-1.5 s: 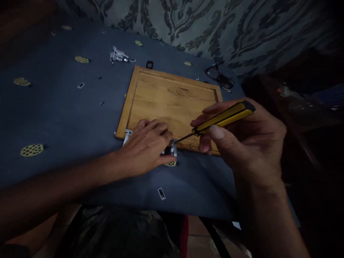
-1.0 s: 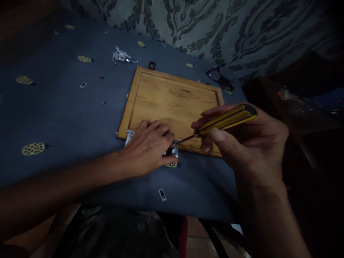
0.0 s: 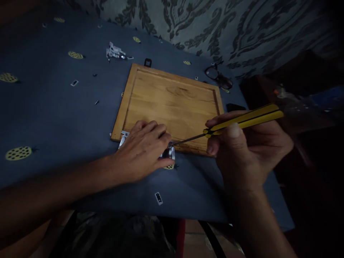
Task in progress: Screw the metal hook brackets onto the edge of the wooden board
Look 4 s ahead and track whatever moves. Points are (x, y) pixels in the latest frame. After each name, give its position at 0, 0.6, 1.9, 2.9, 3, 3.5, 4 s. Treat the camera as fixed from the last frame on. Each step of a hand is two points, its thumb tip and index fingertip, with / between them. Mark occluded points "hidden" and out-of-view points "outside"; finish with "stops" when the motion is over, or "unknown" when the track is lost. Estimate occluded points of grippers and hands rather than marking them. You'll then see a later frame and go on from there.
yellow and black screwdriver: (228, 126) (221, 130) (218, 132) (225, 130) (225, 130) (221, 126) (221, 128)
right hand: (225, 123)/(219, 120) (207, 131)/(212, 121) (197, 139)/(200, 135) (213, 129)/(211, 127) (212, 131)/(211, 128) (203, 124)/(209, 125) (202, 127)/(208, 128)

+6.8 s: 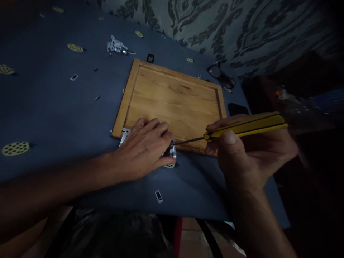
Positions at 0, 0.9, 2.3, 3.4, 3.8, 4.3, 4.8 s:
yellow and black screwdriver: (231, 131) (228, 134) (230, 133) (239, 137) (240, 133) (230, 136) (229, 136)
right hand: (218, 132)/(217, 137) (215, 140)/(216, 123) (211, 133)/(220, 130) (212, 134)/(221, 135) (224, 132)/(221, 134) (208, 134)/(215, 131) (206, 138)/(210, 135)

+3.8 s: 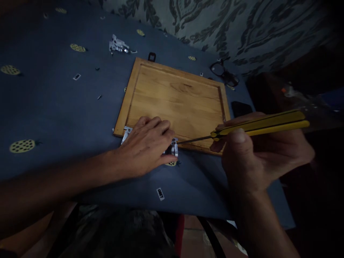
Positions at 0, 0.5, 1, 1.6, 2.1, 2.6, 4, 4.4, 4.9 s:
yellow and black screwdriver: (242, 130) (232, 133) (231, 134) (261, 129) (237, 131) (227, 130) (317, 135) (248, 136) (233, 134)
right hand: (226, 130)/(223, 132) (209, 132)/(217, 128) (208, 136)/(212, 132) (264, 125)/(244, 130) (223, 129)/(219, 130) (205, 133)/(211, 126) (329, 124)/(276, 134) (228, 136)/(227, 131) (218, 132)/(214, 130)

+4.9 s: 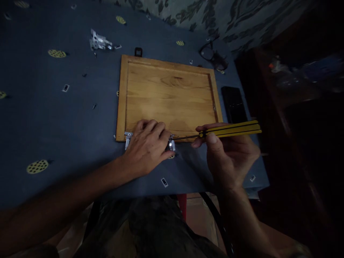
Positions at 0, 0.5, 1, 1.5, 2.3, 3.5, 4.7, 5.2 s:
yellow and black screwdriver: (218, 133) (217, 138) (218, 140) (239, 140) (216, 135) stops
left hand: (171, 148)/(166, 138) (170, 148)/(166, 138) (171, 148)/(166, 137) (170, 148)/(165, 137) (169, 152)/(168, 132) (158, 147)/(156, 139) (167, 147)/(164, 136) (170, 149)/(164, 137)
right hand: (206, 132)/(203, 129) (197, 137)/(201, 135) (206, 142)/(208, 124) (227, 136)/(220, 134) (204, 131)/(199, 134) (203, 131)/(199, 135) (201, 132)/(198, 136) (200, 133)/(196, 136)

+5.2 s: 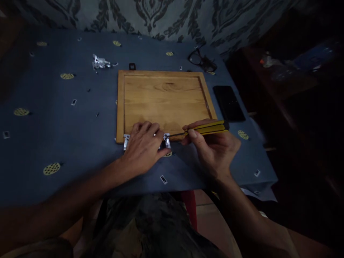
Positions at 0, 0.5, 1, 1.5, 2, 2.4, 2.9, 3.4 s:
yellow and black screwdriver: (198, 130) (209, 134) (204, 133) (199, 133) (197, 132) (197, 131) (201, 132) (205, 132)
right hand: (186, 128)/(185, 132) (196, 133)/(192, 133) (186, 135)/(189, 129) (188, 140)/(187, 123) (182, 137)/(185, 128) (185, 136)/(187, 129) unknown

